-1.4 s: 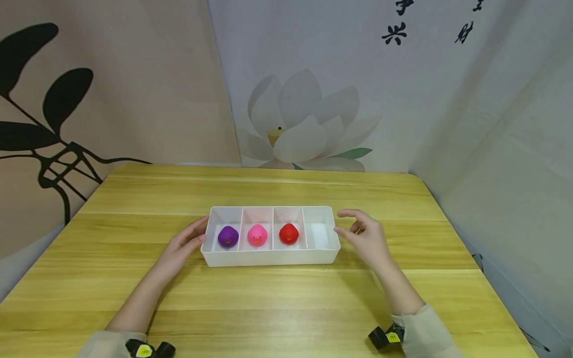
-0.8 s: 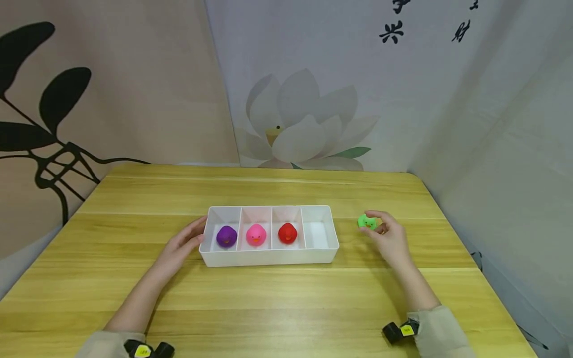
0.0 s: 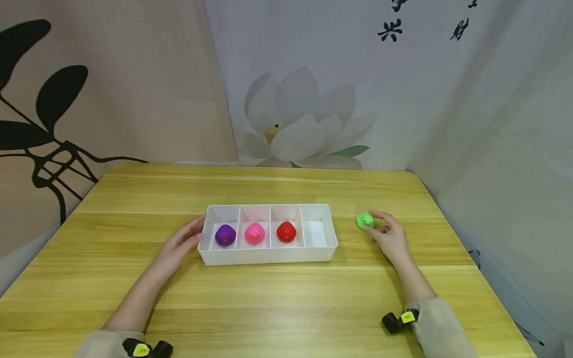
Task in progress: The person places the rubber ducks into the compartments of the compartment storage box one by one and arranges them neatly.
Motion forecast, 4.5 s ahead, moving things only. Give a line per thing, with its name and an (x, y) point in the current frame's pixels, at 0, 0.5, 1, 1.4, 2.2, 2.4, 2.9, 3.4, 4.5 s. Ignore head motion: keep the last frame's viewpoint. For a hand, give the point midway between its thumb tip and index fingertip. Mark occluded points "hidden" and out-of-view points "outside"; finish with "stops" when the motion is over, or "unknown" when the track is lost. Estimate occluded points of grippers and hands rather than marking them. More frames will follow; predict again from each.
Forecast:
green rubber duck: (364, 220) (365, 220) (365, 218) (363, 215) (341, 213) (333, 214) (323, 218) (318, 224) (314, 231)
right hand: (361, 219) (361, 220) (361, 217) (359, 216) (338, 216) (331, 218) (320, 220) (315, 225) (310, 232)

